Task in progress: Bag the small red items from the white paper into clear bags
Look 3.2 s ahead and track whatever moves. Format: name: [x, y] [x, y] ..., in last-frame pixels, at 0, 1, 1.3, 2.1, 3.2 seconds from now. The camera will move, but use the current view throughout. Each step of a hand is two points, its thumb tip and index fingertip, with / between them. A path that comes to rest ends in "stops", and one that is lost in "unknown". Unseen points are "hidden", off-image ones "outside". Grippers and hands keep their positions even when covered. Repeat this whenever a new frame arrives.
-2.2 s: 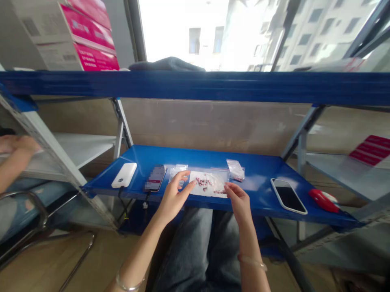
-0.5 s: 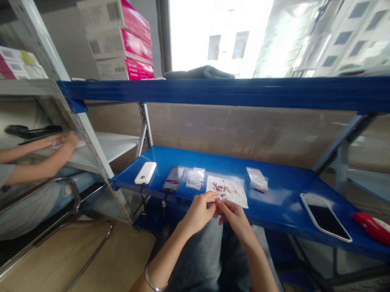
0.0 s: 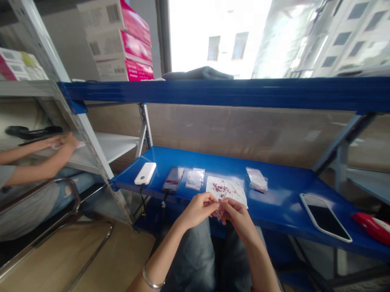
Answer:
small clear zip bag: [219, 210] [218, 208] [218, 208] [215, 206] [219, 197]
left hand: [220, 204]/[219, 207] [217, 198]/[215, 207] [218, 197]/[215, 209] [210, 197]/[209, 205] [214, 203]/[227, 199]
right hand: [220, 200]/[220, 209] [219, 198]/[219, 210] [219, 199]/[220, 210] [215, 201]/[220, 212] [223, 194]/[215, 196]

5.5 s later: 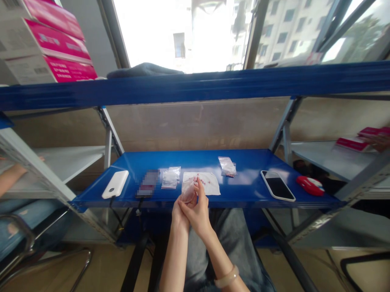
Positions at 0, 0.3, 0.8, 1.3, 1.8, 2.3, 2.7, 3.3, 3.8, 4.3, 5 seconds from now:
small clear zip bag: hidden hidden hidden [222, 187] [221, 190] [221, 190] [222, 190] [222, 191] [212, 192] [202, 200] [192, 182]

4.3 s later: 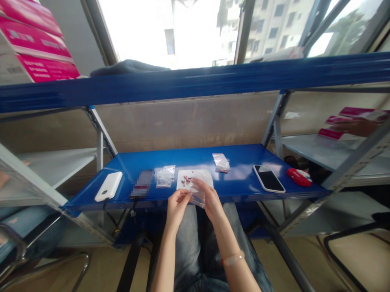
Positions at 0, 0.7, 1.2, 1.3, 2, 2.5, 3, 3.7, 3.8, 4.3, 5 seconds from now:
small clear zip bag: [196, 197] [186, 180] [188, 178] [188, 177] [184, 178] [185, 177] [185, 178] [163, 181] [163, 181] [164, 178] [164, 177]
left hand: [193, 193]/[191, 194] [179, 189]/[177, 188] [183, 190]/[181, 188] [183, 189]/[181, 188] [183, 191]/[184, 191] [183, 191]/[182, 191] [182, 193]/[180, 194] [161, 192]/[160, 194] [160, 192]/[160, 193] [161, 186]/[158, 184] [160, 194]/[157, 189]
right hand: [199, 181]/[194, 179] [193, 191]/[192, 192] [197, 188]/[196, 190] [197, 189]/[196, 190] [190, 191]/[189, 192] [190, 188]/[190, 191] [189, 191]/[188, 193] [174, 206]/[170, 189] [170, 211]/[165, 194] [164, 203]/[162, 190] [181, 188]/[174, 185]

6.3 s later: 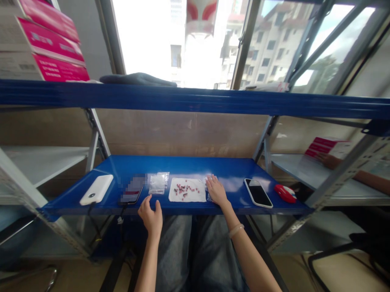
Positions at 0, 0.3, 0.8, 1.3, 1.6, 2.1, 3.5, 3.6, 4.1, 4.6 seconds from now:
small clear zip bag: [211, 183] [212, 187] [204, 208] [184, 214] [181, 221] [187, 218] [180, 213] [179, 209] [178, 203] [179, 198]
left hand: [156, 200]/[153, 196] [156, 200]/[153, 196] [195, 209]/[194, 201] [183, 205]/[179, 203] [177, 201]/[171, 198] [188, 209]/[187, 222] [178, 211]/[182, 202] [176, 210]/[180, 199] [170, 206]/[180, 196] [174, 206]/[180, 204]
right hand: [208, 182]/[208, 177] [217, 179]/[215, 179] [208, 184]/[205, 189] [194, 202]/[194, 211] [191, 212]/[192, 217] [188, 205]/[187, 217] [181, 210]/[184, 223] [180, 205]/[180, 218] [181, 196]/[172, 200] [183, 195]/[178, 196]

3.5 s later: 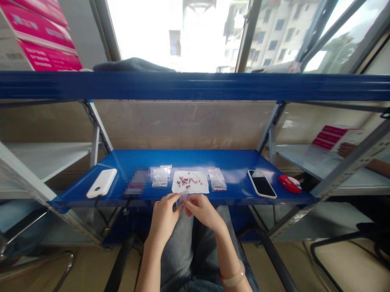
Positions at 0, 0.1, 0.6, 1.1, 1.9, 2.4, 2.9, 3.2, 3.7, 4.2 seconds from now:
small clear zip bag: [183, 204] [182, 200] [181, 195] [182, 190] [175, 195] [183, 188] [223, 183] [223, 184] [225, 185] [226, 185]
left hand: [181, 203]/[185, 194] [180, 201]/[183, 190] [173, 198]/[183, 188] [177, 198]/[183, 196] unknown
right hand: [184, 201]/[188, 213] [183, 197]/[184, 209] [183, 188]/[175, 192] [185, 187]/[181, 188] [163, 208]/[182, 182] [173, 197]/[193, 175] [212, 179]/[221, 176] [215, 179]/[221, 177] [215, 181]/[220, 179] [214, 183]/[217, 180]

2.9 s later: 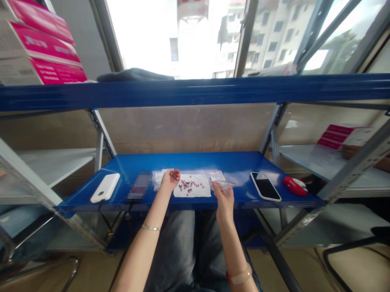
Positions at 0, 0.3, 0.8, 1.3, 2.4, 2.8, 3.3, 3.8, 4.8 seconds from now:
small clear zip bag: [224, 186] [225, 187] [227, 188] [228, 188] [189, 192] [189, 192] [192, 193] [192, 193] [189, 191]
right hand: [213, 183]/[223, 179] [216, 183]/[223, 180] [216, 185]/[222, 182] [216, 187]/[218, 183] [195, 191]/[195, 196] [195, 196]/[194, 198] [200, 195]/[198, 198] [199, 196]/[198, 199] [192, 199]/[191, 202]

